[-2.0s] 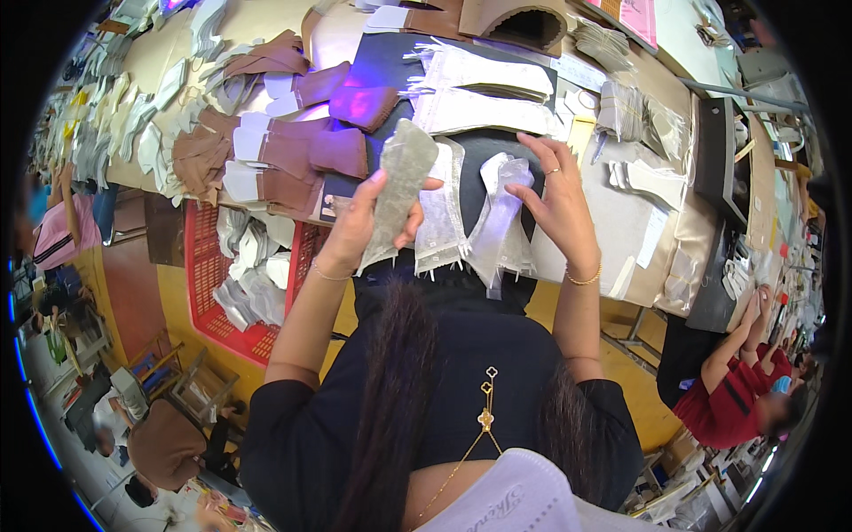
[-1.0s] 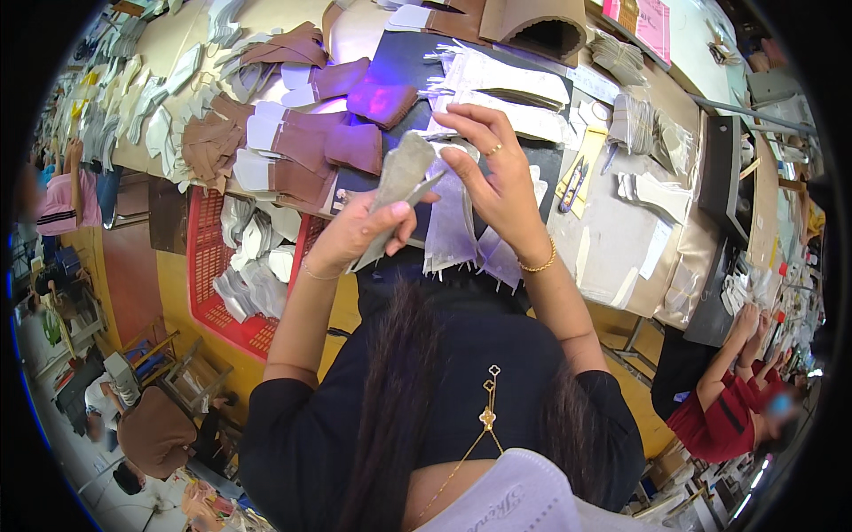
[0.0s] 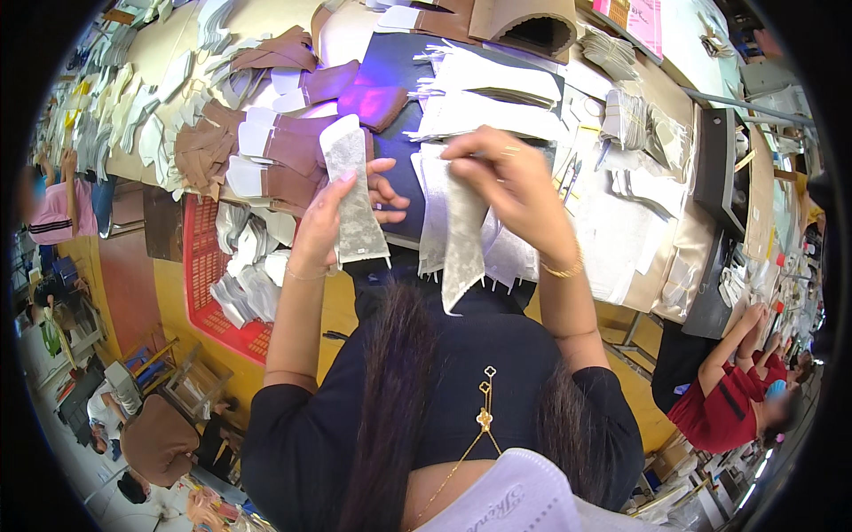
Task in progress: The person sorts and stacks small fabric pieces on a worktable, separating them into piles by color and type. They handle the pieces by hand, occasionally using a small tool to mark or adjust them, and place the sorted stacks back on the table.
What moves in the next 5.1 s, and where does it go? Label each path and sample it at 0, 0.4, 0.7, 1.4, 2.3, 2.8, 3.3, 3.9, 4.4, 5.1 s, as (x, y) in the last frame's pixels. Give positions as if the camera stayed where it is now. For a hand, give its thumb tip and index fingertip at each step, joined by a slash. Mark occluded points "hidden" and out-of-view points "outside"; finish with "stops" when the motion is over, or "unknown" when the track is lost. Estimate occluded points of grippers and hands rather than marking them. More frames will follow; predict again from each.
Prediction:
stack of grey-white fabric pieces: (433, 213) (433, 213) (433, 213) (476, 207) (457, 187) (501, 187) (537, 62) (499, 84) (478, 88) (490, 81)
small pile of grey-white fabric pieces: (507, 250) (507, 250) (507, 250) (515, 228) (546, 204) hidden hidden hidden hidden hidden
thin bunch of grey fabric pieces: (353, 193) (450, 201) (503, 231) hidden hidden hidden hidden hidden hidden hidden
left hand: (352, 171)/(388, 165) (430, 191)/(444, 156) (377, 184)/(407, 192) (456, 225)/(437, 205) (448, 204)/(429, 189) (511, 206)/(502, 158) (520, 79)/(539, 61) (524, 70)/(499, 59) (489, 79)/(444, 25) (454, 111)/(397, 36)
right hand: (456, 164)/(446, 147) (457, 218)/(480, 145) (509, 232)/(544, 197) (492, 236)/(519, 216) (522, 219)/(533, 181) (488, 187)/(502, 158) (590, 211)/(595, 194) (587, 207)/(588, 188) (642, 212)/(652, 195) (645, 197)/(640, 164)

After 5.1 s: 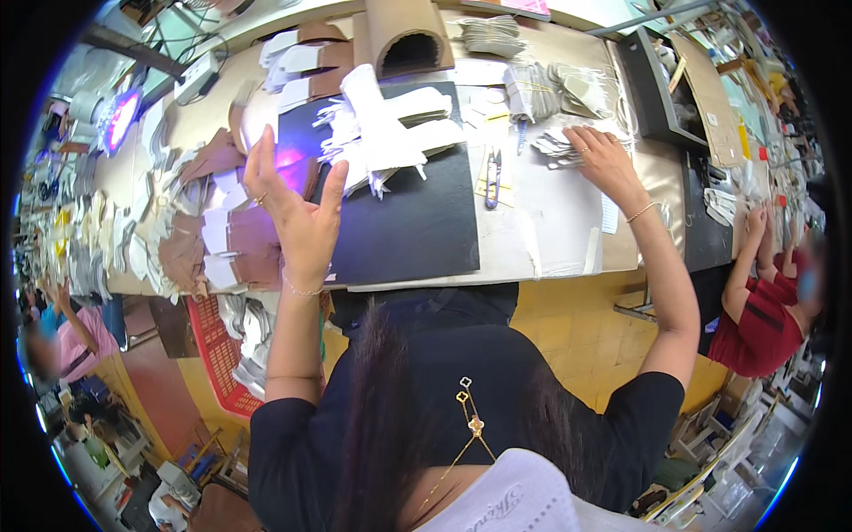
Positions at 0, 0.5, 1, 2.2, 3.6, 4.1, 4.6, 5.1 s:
bundle of grey fabric pieces with threads: (575, 144) (595, 134) (415, 231) (378, 253) (363, 244) (362, 250) (345, 256) (246, 322)
small pile of grey-white fabric pieces: hidden hidden hidden hidden hidden (473, 233) (465, 258) (465, 258)
left hand: (343, 166)/(268, 129) (415, 228)/(380, 166) (425, 223)/(462, 217) (386, 268)/(391, 237) (374, 254)/(382, 226) (373, 261)/(379, 236) (361, 267)/(366, 245) (256, 339)/(272, 289)
right hand: (588, 157)/(568, 127) (595, 161)/(598, 122) (451, 214)/(464, 153) (416, 179)/(413, 153) (402, 225)/(402, 206) (475, 185)/(481, 161) (438, 206)/(444, 207) (440, 196)/(447, 191)

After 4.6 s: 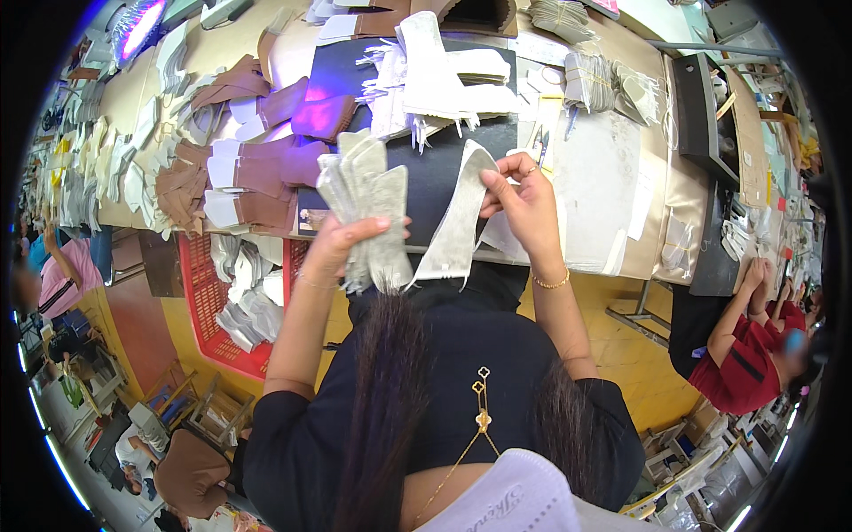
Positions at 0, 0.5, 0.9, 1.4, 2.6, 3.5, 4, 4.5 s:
bundle of grey fabric pieces with threads: (367, 209) (248, 270) (382, 202) (382, 197) (369, 207) (406, 224) (393, 212) (369, 206)
left hand: (385, 224)/(391, 201) (257, 290)/(284, 235) (396, 227)/(397, 188) (404, 212)/(412, 194) (373, 214)/(399, 201) (412, 240)/(435, 211) (410, 220)/(430, 210) (381, 193)/(410, 194)
right hand: (478, 174)/(484, 176) (478, 164)/(487, 160) (450, 190)/(464, 170) (545, 169)/(554, 172) (456, 183)/(468, 149) (446, 220)/(457, 194) (458, 240)/(480, 225) (594, 193)/(607, 167)

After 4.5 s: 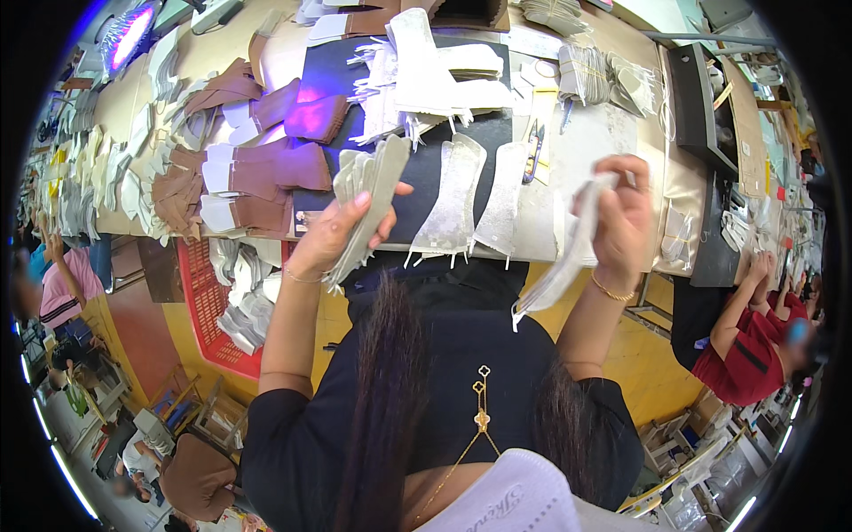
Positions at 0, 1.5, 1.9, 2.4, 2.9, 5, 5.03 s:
bundle of grey fabric pieces with threads: (363, 206) (381, 215) (368, 211) (395, 221) (377, 216) (406, 227) (404, 230)
left hand: (375, 193)/(405, 192) (386, 201)/(423, 205) (370, 183)/(416, 194) (414, 213)/(429, 215) (380, 183)/(415, 192) (411, 205)/(440, 231) (413, 209)/(439, 235)
right hand: (591, 187)/(604, 160) (446, 214)/(447, 188) (543, 162)/(538, 147) (441, 209)/(430, 166) (478, 231)/(480, 222) (442, 218)/(431, 175) (436, 222)/(422, 179)

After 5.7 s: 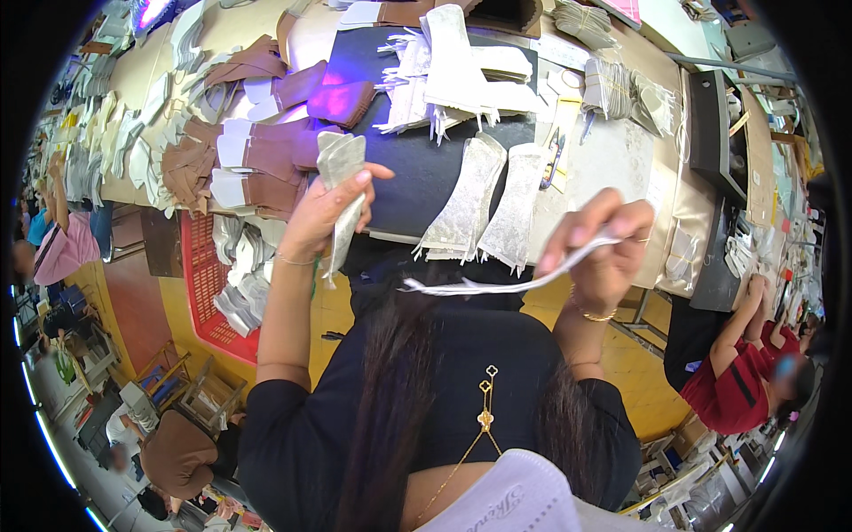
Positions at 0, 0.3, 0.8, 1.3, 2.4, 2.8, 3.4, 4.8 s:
bundle of grey fabric pieces with threads: (341, 197) (341, 199) (409, 225) (414, 187) (470, 198) (473, 181) (485, 198) (453, 181)
small pile of grey-white fabric pieces: (515, 206) (515, 206) (515, 206) (515, 206) (506, 194) (511, 176) (571, 220) hidden
left hand: (366, 168)/(387, 175) (355, 172)/(391, 176) (398, 168)/(435, 222) (433, 174)/(455, 190) (477, 204)/(457, 181) (460, 202)/(461, 152) (501, 190)/(489, 172) (451, 195)/(447, 166)
right hand: (604, 245)/(609, 228) (487, 175)/(490, 148) (438, 212)/(433, 165) (629, 250)/(634, 226) (501, 220)/(525, 204) (514, 225)/(542, 205) (565, 246)/(574, 195) (504, 93)/(508, 76)

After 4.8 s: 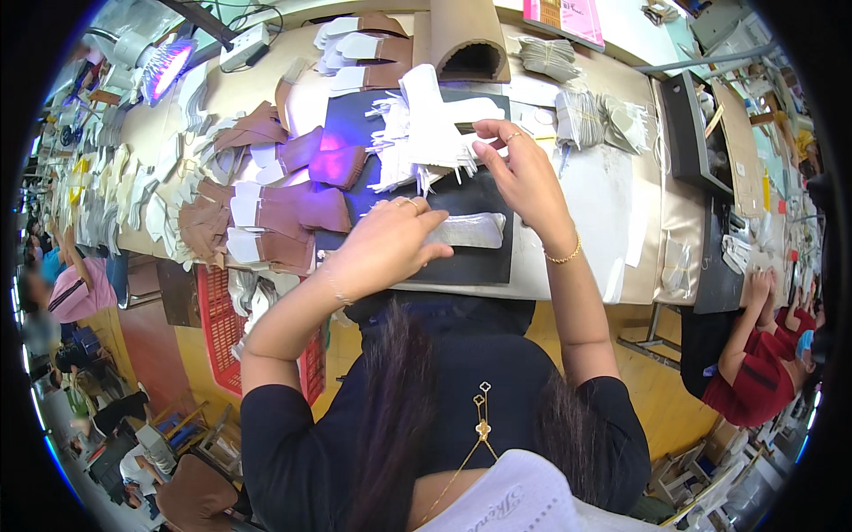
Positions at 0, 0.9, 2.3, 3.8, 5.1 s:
stack of grey-white fabric pieces: (430, 120) (402, 122) (618, 220) stops
yellow card template: (539, 177) (539, 177) (539, 177) (537, 169) (303, 143)
thin blue marking pen: (563, 160) (563, 160) (558, 156) (541, 209) (286, 95)
left hand: (441, 243)/(436, 216) (441, 250)/(456, 213) (457, 259)/(468, 222) (478, 253)/(485, 224) (304, 142)/(286, 122)
right hand: (477, 144)/(481, 127) (404, 142)/(439, 97) (555, 153)/(549, 154) (532, 197)/(550, 190) (262, 123)/(277, 119)

